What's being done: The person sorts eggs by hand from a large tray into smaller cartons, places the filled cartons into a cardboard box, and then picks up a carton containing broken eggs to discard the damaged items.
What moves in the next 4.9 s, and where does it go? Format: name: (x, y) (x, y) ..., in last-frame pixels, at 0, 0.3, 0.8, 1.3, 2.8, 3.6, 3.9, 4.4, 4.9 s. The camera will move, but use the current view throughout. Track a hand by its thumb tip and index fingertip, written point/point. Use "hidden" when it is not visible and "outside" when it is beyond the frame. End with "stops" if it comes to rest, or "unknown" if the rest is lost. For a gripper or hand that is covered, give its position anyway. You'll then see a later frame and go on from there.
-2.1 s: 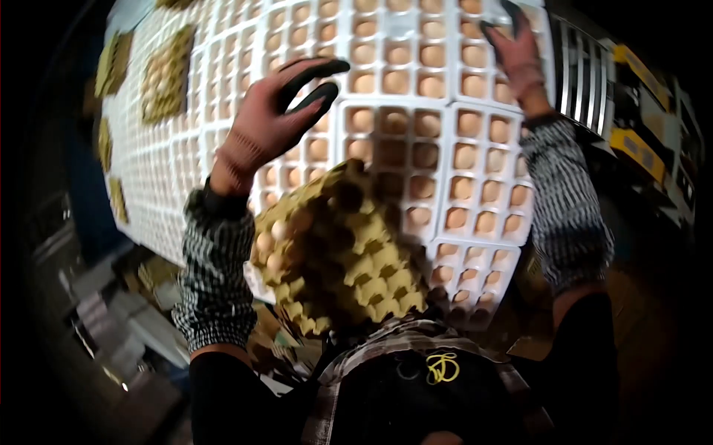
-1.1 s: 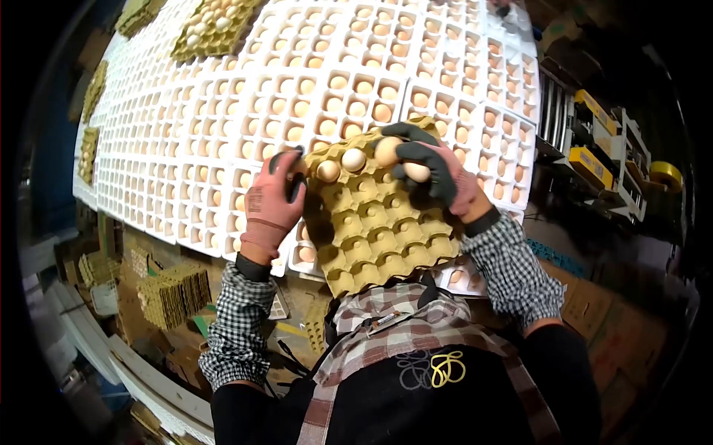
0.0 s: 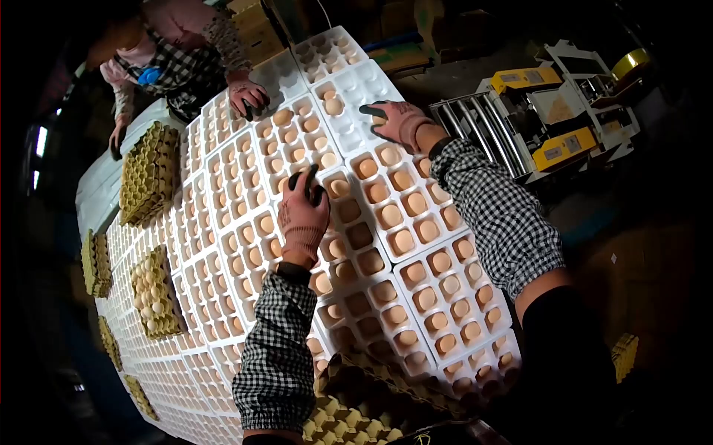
olive cardboard egg tray: (373, 406) (373, 406) (373, 406) (373, 406) (404, 422) (529, 431) outside (589, 417) (579, 411)
stack of yellow egg trays: (624, 355) (624, 355) (624, 355) (624, 355) (624, 355) (624, 355) (624, 355) (624, 355) (583, 391)
left hand: (326, 190)/(314, 169) (351, 120)/(341, 114) (310, 195)/(306, 175) (294, 133)/(278, 116) outside/(301, 439) outside outside (543, 435)/(546, 423) (556, 429)/(558, 416)
right hand: (370, 123)/(370, 109) (379, 119)/(382, 104) (371, 139)/(378, 125) (329, 121)/(336, 110) outside/(478, 442) outside outside (574, 429)/(577, 425) (567, 420)/(564, 417)

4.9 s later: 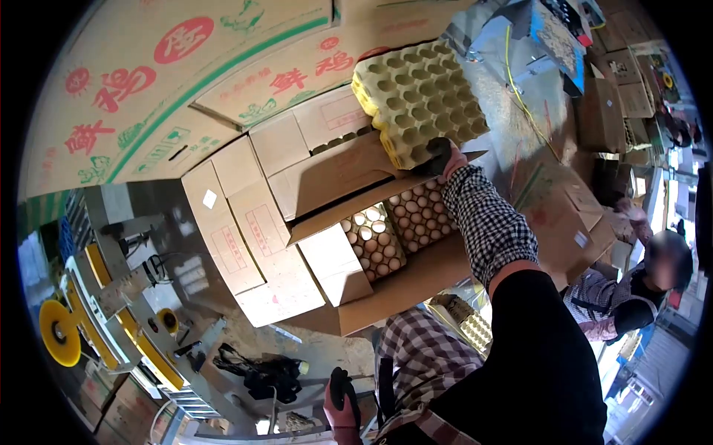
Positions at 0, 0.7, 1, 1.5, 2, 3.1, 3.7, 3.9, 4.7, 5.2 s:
olive cardboard egg tray: (423, 102) (436, 126) (253, 336) outside hidden (475, 356) (471, 349) (473, 354) (474, 366) (474, 366)
stack of yellow egg trays: (377, 122) (369, 201) (276, 401) outside outside (477, 339) (466, 334) (467, 336) (451, 340) (451, 340)
left hand: (348, 392)/(336, 373) (345, 443)/(322, 431) outside outside outside (447, 356)/(448, 356) (445, 354)/(441, 343) (447, 364)/(449, 354) outside outside
right hand: (432, 144)/(429, 142) (472, 208)/(444, 207) (384, 395)/(371, 365) outside outside (489, 377)/(489, 370) (480, 373)/(480, 370) (478, 373)/(479, 370) outside outside

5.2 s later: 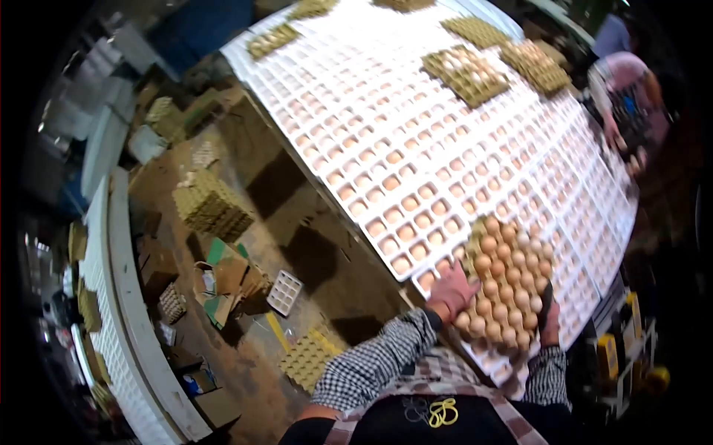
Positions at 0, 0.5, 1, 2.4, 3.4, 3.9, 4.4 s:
full tray of brown eggs: (504, 284) (499, 294) (309, 299) hidden hidden hidden hidden
cardboard tray of cracked eggs: (273, 41) (273, 41) (273, 41) (273, 41) (273, 41) (302, 17) (327, 43)
left hand: (478, 283)/(456, 261) (473, 271)/(463, 270) (279, 329)/(277, 320) (274, 296)/(278, 298) (265, 53)/(270, 55) (266, 14)/(263, 12) (286, 19)/(288, 19)
right hand: (546, 289)/(537, 286) (515, 272)/(506, 265) (312, 286)/(312, 282) (271, 223)/(274, 219) (288, 31)/(292, 38) (299, 8)/(306, 11) (328, 18)/(337, 22)

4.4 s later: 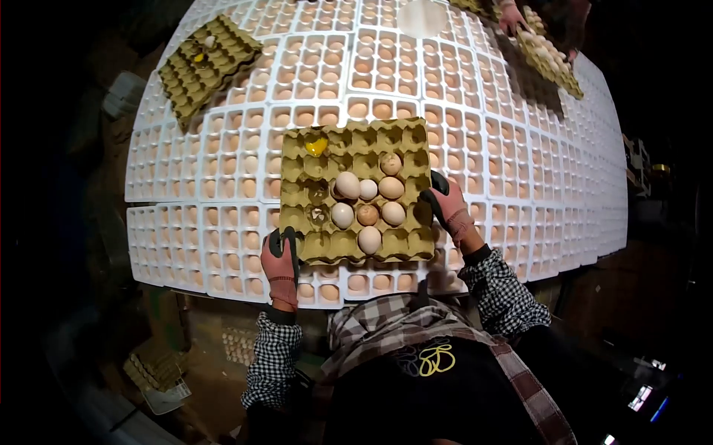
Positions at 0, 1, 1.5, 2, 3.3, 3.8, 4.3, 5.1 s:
cardboard tray of cracked eggs: (356, 192) (327, 339) (325, 367) (332, 359) (339, 334) (339, 337) (348, 323) (347, 328)
light brown egg: hidden (334, 419) (332, 420) (334, 376) (331, 349) (331, 354) (340, 339) (344, 350)
pale egg: hidden (335, 416) (335, 416) (341, 407) (357, 355) (355, 361) (365, 349) (367, 358)
pale egg: hidden (327, 429) (327, 429) (327, 429) (332, 384) (328, 388) (335, 382) (338, 389)
pale egg: hidden (323, 419) (323, 419) (323, 419) (322, 410) (320, 414) (326, 343) (330, 354)
brown egg: hidden (320, 409) (320, 409) (320, 409) (320, 409) (320, 409) (320, 395) (319, 342)
left hand: (284, 239)/(276, 232) (360, 405)/(356, 401) (338, 404)/(337, 408) (347, 403)/(339, 410) (337, 402)/(322, 406) (329, 405)/(320, 406) (331, 393)/(317, 394) (367, 378)/(359, 377)
right hand: (423, 189)/(422, 178) (359, 321)/(346, 312) (312, 363)/(312, 359) (313, 348)/(310, 346) (315, 313)/(317, 311) (315, 321)/(315, 316) (324, 308)/(327, 304) (316, 316)/(313, 311)

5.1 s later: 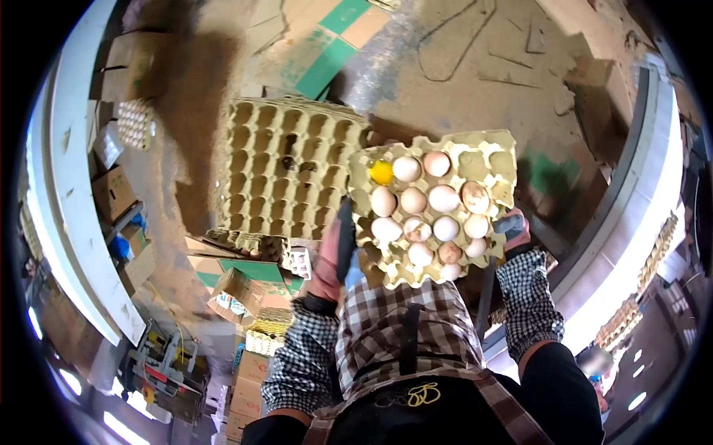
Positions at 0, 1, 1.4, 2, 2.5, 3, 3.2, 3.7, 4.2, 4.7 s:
cardboard tray of cracked eggs: (432, 206) (285, 169) stops
cardboard tray with one egg and yolk: hidden (659, 253) (659, 253) (659, 253) (661, 250) (661, 233) (690, 198) hidden hidden outside
left hand: (350, 224)/(344, 202) (260, 259)/(263, 254) (346, 159)/(349, 152) outside unknown
right hand: (501, 209)/(496, 196) (323, 211)/(332, 166) (522, 244)/(524, 216) (684, 201)/(681, 189) (650, 247)/(652, 257) (653, 251)/(650, 247) (686, 222)/(681, 214) unknown

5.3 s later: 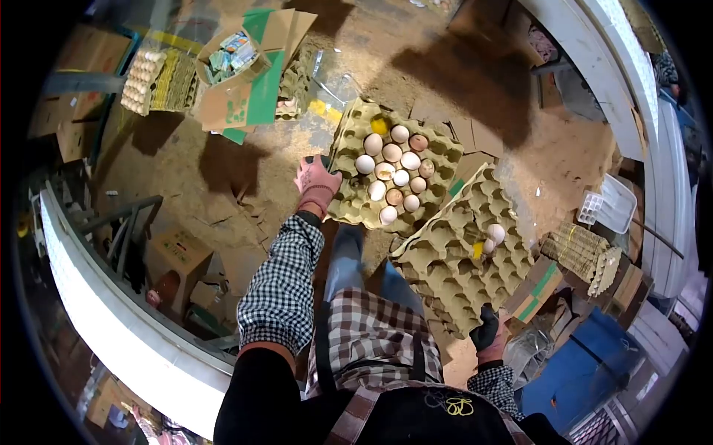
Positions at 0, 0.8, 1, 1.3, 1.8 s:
cardboard tray of cracked eggs: (392, 167) (384, 188) (319, 196) (220, 226) (364, 177)
cardboard tray with one egg and yolk: (468, 250) (522, 245) (525, 225) (421, 189) (451, 142)
light brown egg: (392, 152) (382, 159) (294, 185) (187, 218) (368, 159)
pale egg: (364, 165) (341, 180) (254, 219) (167, 261) (329, 182)
pale egg: (373, 145) (350, 151) (255, 183) (156, 227) (339, 152)
pale egg: (400, 133) (389, 132) (296, 148) (177, 182) (376, 132)
brown egg: (418, 142) (418, 139) (337, 152) (211, 174) (404, 141)
left hand: (338, 175)/(318, 156) (310, 204)/(315, 177) (242, 233)/(238, 207) (157, 272)/(159, 256) (300, 195)/(300, 175)
right hand: (477, 322)/(477, 306) (500, 318)/(508, 302) (512, 302)/(516, 286) (460, 233)/(461, 223) (441, 213)/(445, 199)

